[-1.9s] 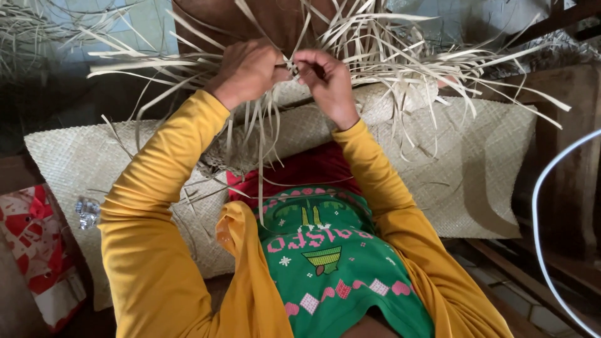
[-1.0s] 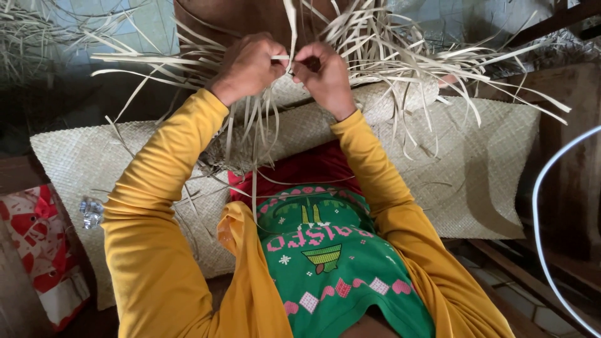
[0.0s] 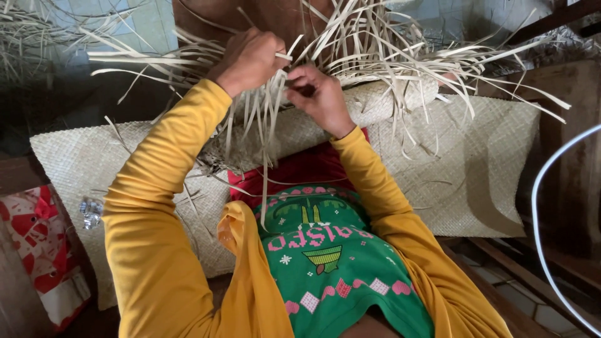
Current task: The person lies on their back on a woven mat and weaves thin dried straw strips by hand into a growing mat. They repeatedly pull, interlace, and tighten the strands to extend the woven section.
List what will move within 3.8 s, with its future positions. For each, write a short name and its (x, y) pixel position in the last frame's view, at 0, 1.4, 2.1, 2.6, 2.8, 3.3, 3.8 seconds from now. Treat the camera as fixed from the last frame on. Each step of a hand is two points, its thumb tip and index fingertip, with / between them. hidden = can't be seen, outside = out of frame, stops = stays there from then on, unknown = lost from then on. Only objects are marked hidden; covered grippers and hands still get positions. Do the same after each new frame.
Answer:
left hand: (289, 64)/(276, 68) (289, 63)/(269, 57) (288, 70)/(292, 80) (293, 66)/(295, 73) stops
right hand: (285, 92)/(289, 77) (315, 93)/(315, 85) (334, 73)/(327, 64) (306, 93)/(304, 89) (307, 89)/(296, 82) (309, 64)/(307, 63) (331, 48)/(347, 30)

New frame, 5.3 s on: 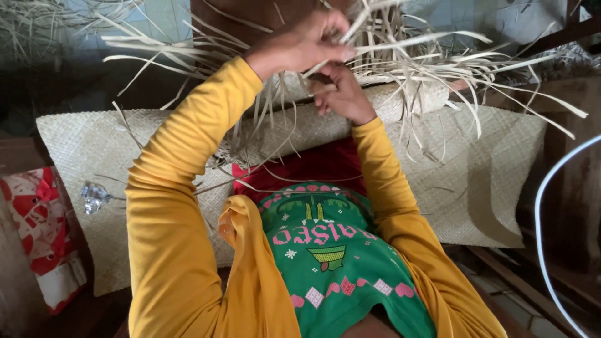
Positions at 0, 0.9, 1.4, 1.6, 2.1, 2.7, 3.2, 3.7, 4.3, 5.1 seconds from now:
partly woven rolled straw mat with loose strips: (313, 95) (313, 101) (313, 100) (313, 100) (307, 99) (304, 97) stops
left hand: (348, 52)/(344, 44) (289, 115)/(294, 110) (297, 114)/(298, 104) (312, 113)/(305, 107) (293, 114)/(294, 94) (281, 86)/(283, 86) (284, 87)/(284, 85) (284, 83)/(280, 91) (284, 80)/(282, 84) (283, 82)/(286, 85)
right hand: (315, 88)/(309, 83) (338, 92)/(330, 95) (320, 127)/(318, 130) (297, 154)/(286, 158) (307, 84)/(295, 69) (305, 78)/(290, 73) (307, 72)/(300, 74) (304, 74)/(299, 73) (304, 79)/(297, 74) (303, 78)/(297, 78)

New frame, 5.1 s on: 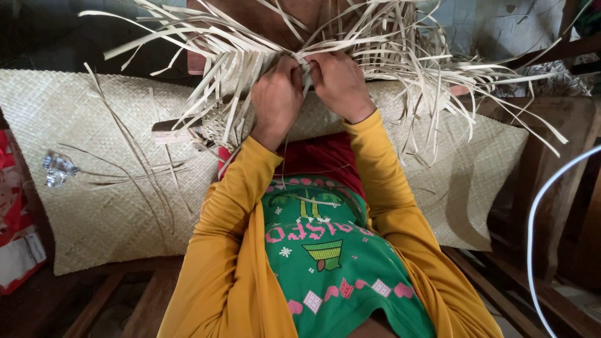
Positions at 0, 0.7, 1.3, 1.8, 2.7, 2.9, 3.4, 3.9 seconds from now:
right hand: (315, 66)/(307, 65) (312, 67)/(308, 70) (312, 70)/(303, 60) (313, 71)/(302, 57) (312, 64)/(304, 61) (303, 67)/(301, 64) (301, 66)/(301, 72) (313, 60)/(306, 65)

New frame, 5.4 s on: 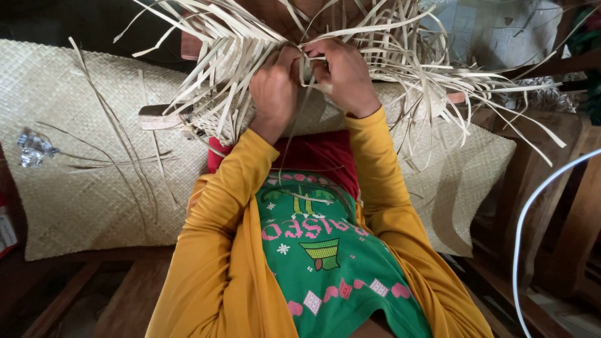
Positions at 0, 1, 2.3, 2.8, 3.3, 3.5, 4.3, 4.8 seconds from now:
partly woven rolled straw mat with loose strips: (307, 80) (307, 83) (306, 84) (329, 88) (345, 80) (350, 85) stops
left hand: (283, 63)/(293, 56) (296, 61)/(293, 58) (297, 63)/(298, 60) (276, 98)/(297, 74) (335, 69)/(326, 38) (348, 59)/(332, 57) (346, 47)/(343, 46) (342, 40)/(342, 42)
right hand: (318, 62)/(306, 51) (327, 63)/(304, 61) (315, 73)/(301, 55) outside/(436, 6) outside (438, 80)/(437, 91) (363, 59)/(360, 46) (350, 65)/(347, 73)

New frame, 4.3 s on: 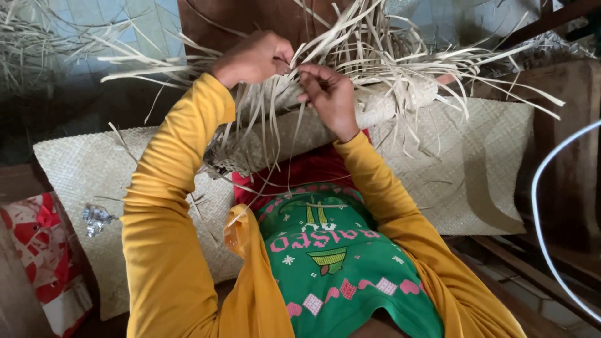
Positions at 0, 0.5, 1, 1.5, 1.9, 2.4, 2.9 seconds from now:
left hand: (290, 71)/(287, 71) (285, 67)/(286, 68) (292, 77)/(284, 80) (292, 75)/(276, 78) (290, 76)/(275, 75) (297, 83)/(288, 72) (297, 80)/(292, 65)
right hand: (303, 76)/(298, 67) (293, 85)/(292, 92) (296, 102)/(292, 92) (299, 78)/(300, 72) (285, 99)/(281, 97) (314, 96)/(314, 89) (286, 102)/(292, 104)

